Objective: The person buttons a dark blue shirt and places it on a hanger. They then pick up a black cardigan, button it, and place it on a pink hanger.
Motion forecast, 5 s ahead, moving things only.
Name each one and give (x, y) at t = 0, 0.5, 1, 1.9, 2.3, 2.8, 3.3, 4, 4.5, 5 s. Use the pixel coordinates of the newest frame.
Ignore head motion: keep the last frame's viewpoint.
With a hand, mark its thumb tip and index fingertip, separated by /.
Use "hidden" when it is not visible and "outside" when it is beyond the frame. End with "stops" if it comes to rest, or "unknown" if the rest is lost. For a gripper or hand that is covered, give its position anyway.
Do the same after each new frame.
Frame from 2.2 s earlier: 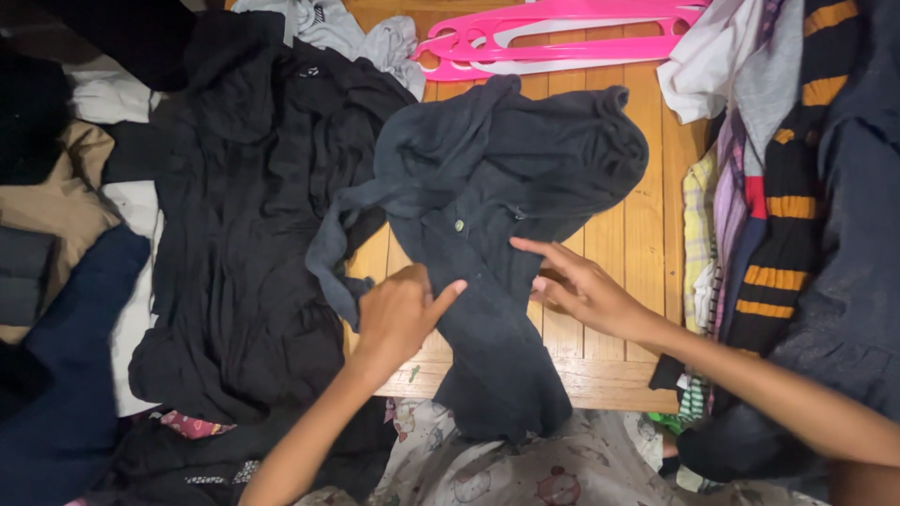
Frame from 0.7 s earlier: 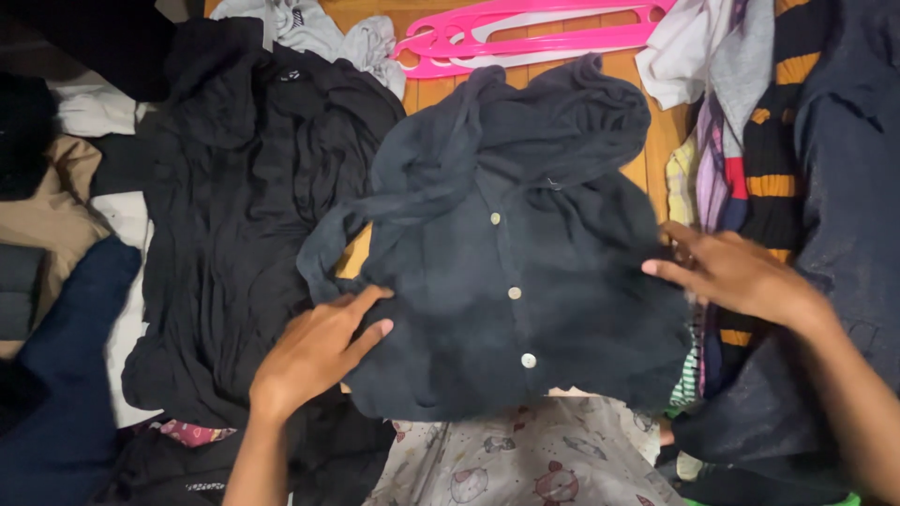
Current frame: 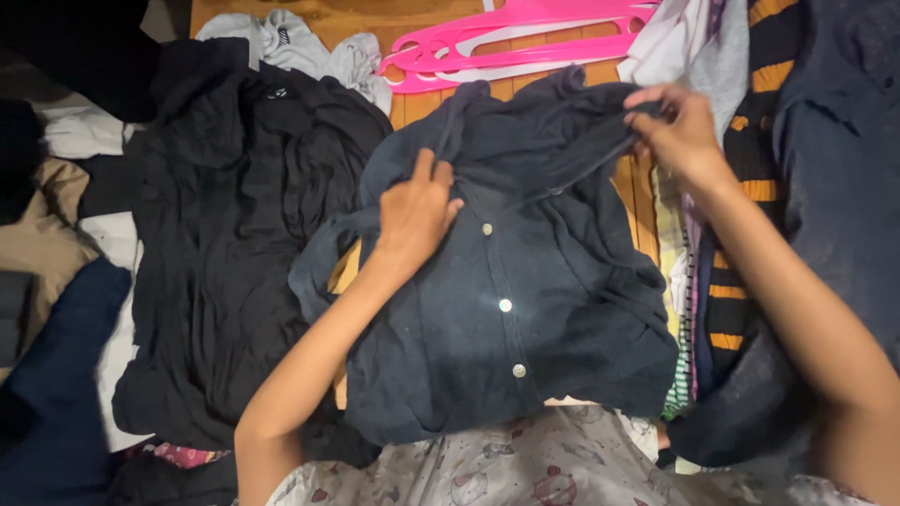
dark blue buttoned cardigan: (495, 260) (490, 249) (490, 251) (492, 250) (491, 246) (492, 247) (491, 247) (488, 217) stops
left hand: (458, 206)/(447, 177) (381, 156)/(331, 99) (478, 224)/(491, 207) (482, 220)/(467, 226) (483, 232)/(472, 234) (485, 230)/(476, 232) (479, 223)/(485, 201) (448, 199)/(451, 154) (493, 254)/(488, 242) (494, 249)/(486, 251)
right hand: (627, 115)/(628, 99) (562, 111)/(563, 62) (505, 229)/(494, 212) (493, 232)/(501, 228) (495, 230)/(502, 224) (497, 229)/(499, 221) (494, 228)/(485, 216) (503, 195)/(500, 191) (505, 249)/(510, 241) (509, 243)/(514, 244)

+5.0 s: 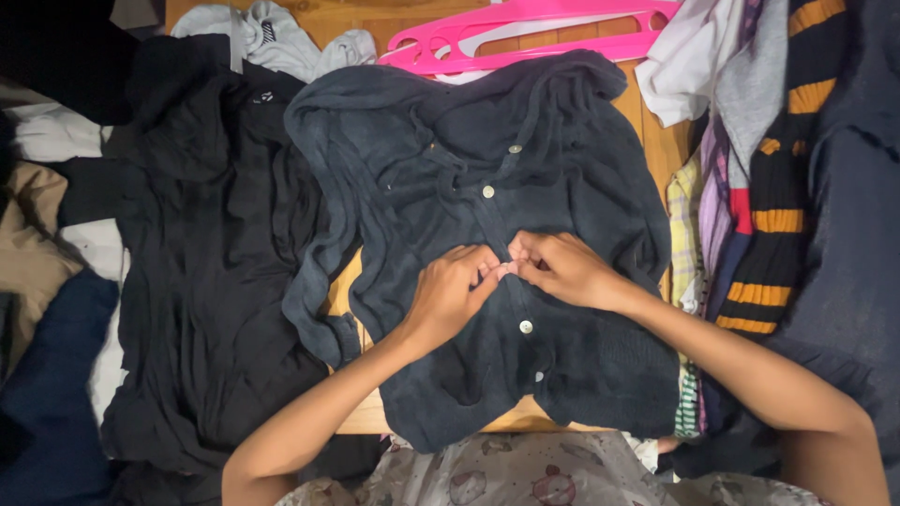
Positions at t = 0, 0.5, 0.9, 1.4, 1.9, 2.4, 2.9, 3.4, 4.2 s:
left hand: (500, 276)/(492, 278) (503, 275)/(484, 282) (501, 275)/(490, 277) (491, 262)/(491, 247) (474, 242)/(466, 208) (488, 323)/(496, 305) (491, 294)/(490, 290) (496, 281)/(495, 287) (498, 279)/(497, 262)
right hand: (516, 267)/(521, 267) (518, 267)/(520, 271) (519, 270)/(519, 273) (514, 282)/(507, 257) (539, 257)/(516, 229) (546, 246)/(525, 245) (505, 278)/(509, 270) stops

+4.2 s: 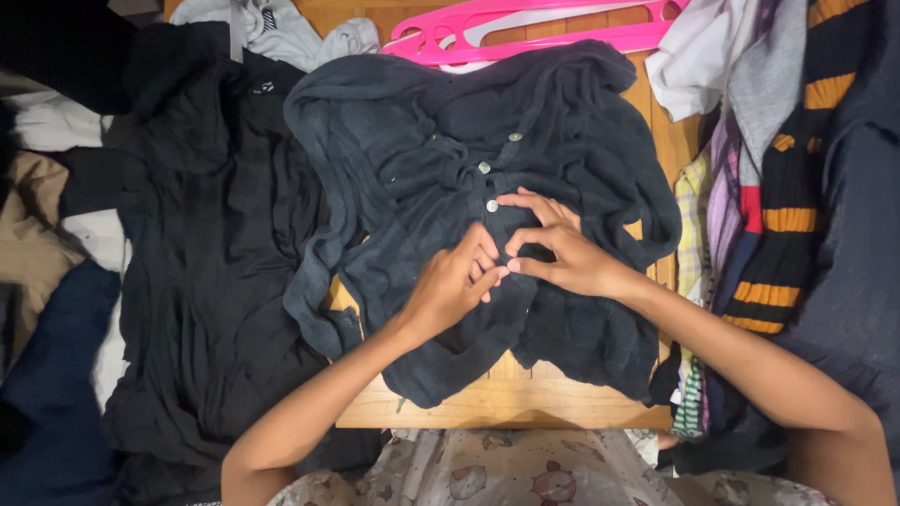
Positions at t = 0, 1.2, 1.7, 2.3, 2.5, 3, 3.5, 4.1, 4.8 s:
dark blue buttoned cardigan: (489, 218) (497, 225) (496, 227) (498, 226) (500, 226) (499, 228) (500, 228) (500, 234) (497, 268)
left hand: (501, 275)/(500, 257) (519, 339)/(532, 319) (521, 330)/(520, 307) (537, 308)/(542, 316) (539, 310)/(537, 319) (540, 314)/(541, 317) (544, 310)/(542, 299) (464, 321)/(465, 305) (469, 422)/(470, 357)
right hand: (508, 269)/(509, 260) (594, 342)/(578, 325) (546, 328)/(553, 322) (552, 311)/(559, 315) (548, 313)/(558, 318) (547, 308)/(556, 316) (546, 318)/(553, 323) (585, 310)/(579, 297) (608, 382)/(580, 362)

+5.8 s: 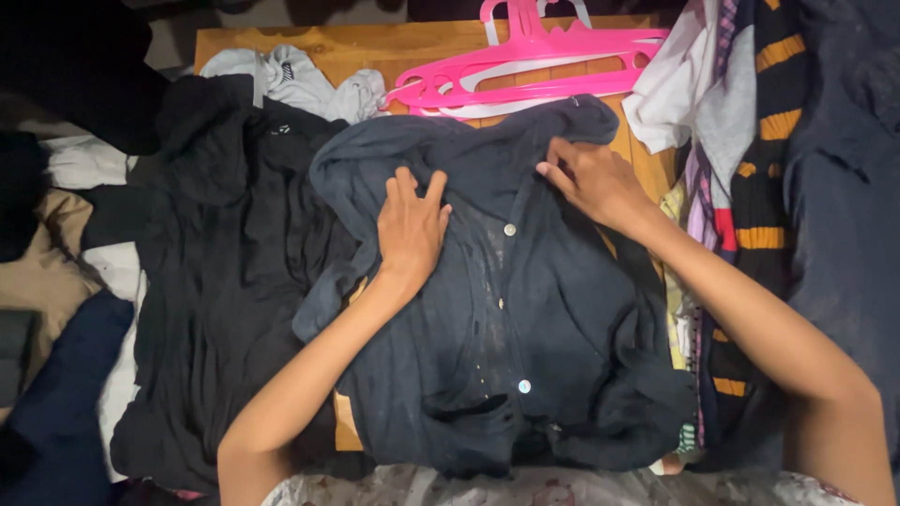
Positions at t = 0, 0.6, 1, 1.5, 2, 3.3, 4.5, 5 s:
dark blue buttoned cardigan: (495, 288) (502, 280) (507, 253) (502, 276) (504, 265) (492, 263) (500, 283) (503, 287)
pink plastic hanger: (532, 58) (532, 58) (532, 58) (532, 58) (532, 58) (524, 60) (611, 93) (545, 124)
left hand: (446, 208)/(437, 182) (384, 170)/(390, 160) (281, 133)/(300, 110) (341, 155)/(311, 115) (328, 132)/(333, 118) (395, 173)/(394, 150) (365, 112)/(353, 115) (380, 69)/(369, 55)
right hand: (542, 168)/(553, 164) (612, 132)/(616, 123) (730, 56)/(733, 16) (616, 152)/(635, 127) (623, 105)/(604, 84) (574, 53)/(580, 36) (651, 105)/(666, 68) (584, 132)/(584, 94)

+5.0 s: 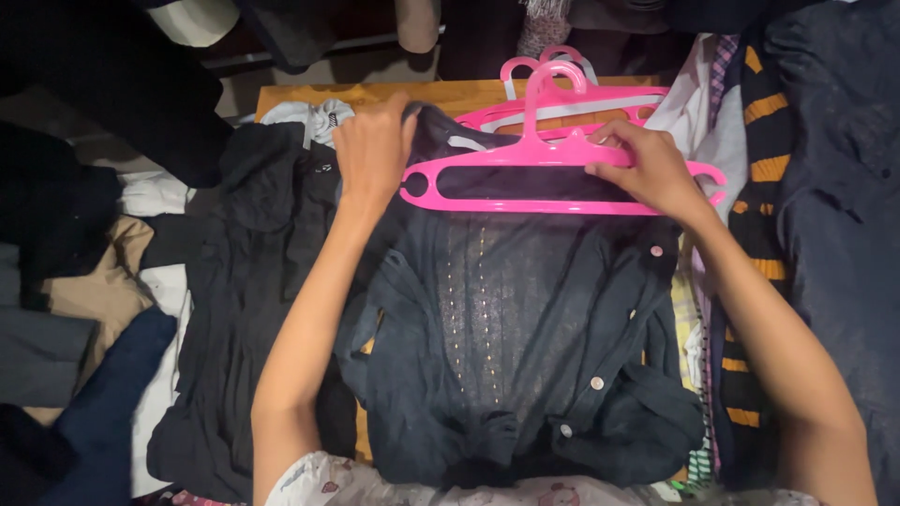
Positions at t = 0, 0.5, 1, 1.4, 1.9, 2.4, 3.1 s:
pink plastic hanger: (555, 164) (534, 145) (524, 150) (515, 155) (483, 140) (480, 144) (465, 140)
left hand: (415, 117)/(406, 106) (458, 137)/(458, 143) (429, 131)/(420, 102) (431, 150)/(421, 136) (403, 138)/(392, 127) (403, 143)/(396, 131) (388, 137)/(379, 129)
right hand: (591, 172)/(590, 140) (571, 158)/(581, 129) (563, 160)/(576, 138) (568, 157)/(575, 128) (646, 147)/(644, 137) (651, 137)/(648, 139) (634, 174)/(635, 154)

